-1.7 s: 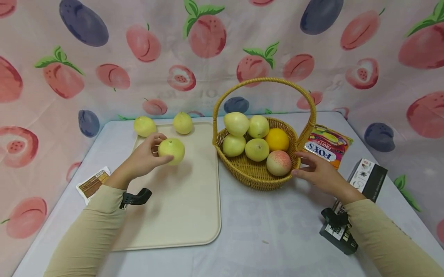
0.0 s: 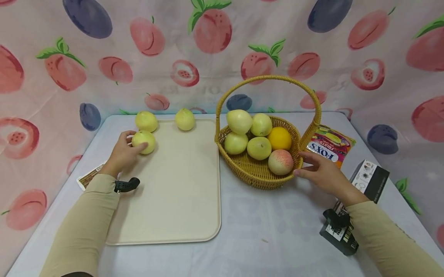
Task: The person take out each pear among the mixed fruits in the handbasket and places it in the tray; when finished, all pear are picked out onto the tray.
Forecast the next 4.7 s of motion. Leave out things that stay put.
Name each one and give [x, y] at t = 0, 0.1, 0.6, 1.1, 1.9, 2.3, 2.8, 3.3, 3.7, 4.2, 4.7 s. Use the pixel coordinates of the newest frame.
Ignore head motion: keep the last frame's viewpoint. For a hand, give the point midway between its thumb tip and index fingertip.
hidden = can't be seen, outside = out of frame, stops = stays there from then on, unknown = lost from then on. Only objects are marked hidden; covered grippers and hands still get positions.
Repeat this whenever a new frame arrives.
left hand: [143, 137] [142, 136] [139, 135] [138, 133] [139, 131] [139, 126] [156, 128] [198, 144] [231, 144] [245, 128] [244, 119]

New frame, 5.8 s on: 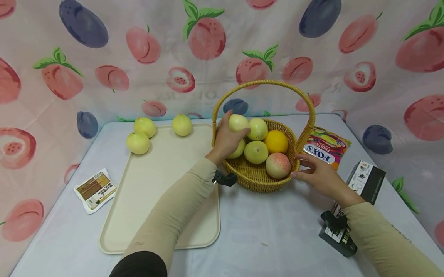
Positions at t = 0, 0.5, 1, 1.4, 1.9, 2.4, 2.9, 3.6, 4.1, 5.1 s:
pale yellow-green pear: [238, 125] [245, 130] [248, 132] [244, 139] [221, 149] [190, 145] [177, 142] [179, 143] [179, 145] [181, 142]
left hand: [241, 118] [248, 125] [253, 129] [250, 137] [226, 147] [194, 142] [181, 137] stops

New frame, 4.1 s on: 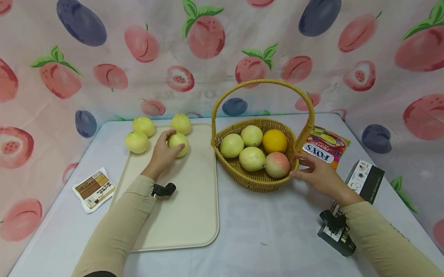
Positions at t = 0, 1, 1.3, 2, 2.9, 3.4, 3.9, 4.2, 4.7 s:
left hand: [181, 137] [181, 135] [182, 134] [189, 139] [237, 154] [256, 154] [261, 158] stops

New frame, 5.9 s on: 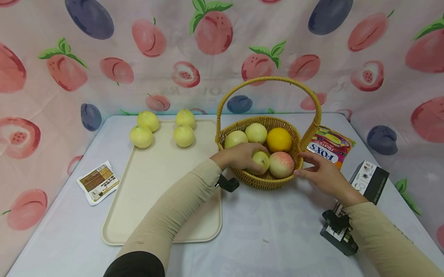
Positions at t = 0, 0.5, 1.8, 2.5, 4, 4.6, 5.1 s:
yellow-green pear: [259, 162] [260, 158] [200, 153] [170, 157] [136, 157] stops
left hand: [267, 162] [267, 155] [205, 148] [174, 151] [140, 148] stops

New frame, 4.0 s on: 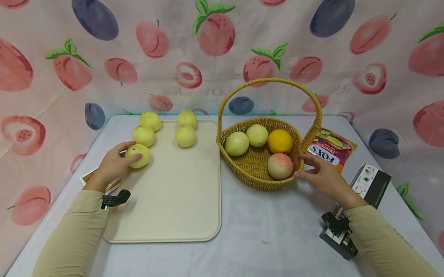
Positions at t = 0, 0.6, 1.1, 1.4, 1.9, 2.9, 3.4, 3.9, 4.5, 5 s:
left hand: [142, 147] [140, 145] [140, 145] [139, 140] [158, 136] [206, 149] [229, 149] [247, 142] [252, 138] [253, 139]

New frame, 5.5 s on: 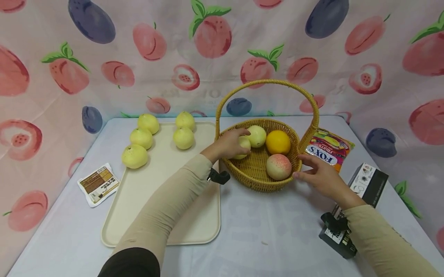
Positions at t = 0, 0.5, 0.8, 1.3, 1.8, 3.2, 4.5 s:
yellow-green pear: [241, 147] [255, 157] [255, 157] [256, 158] [256, 158] [258, 151] [216, 152]
left hand: [252, 143] [256, 150] [258, 153] [261, 158] [262, 160] [260, 146] [217, 147]

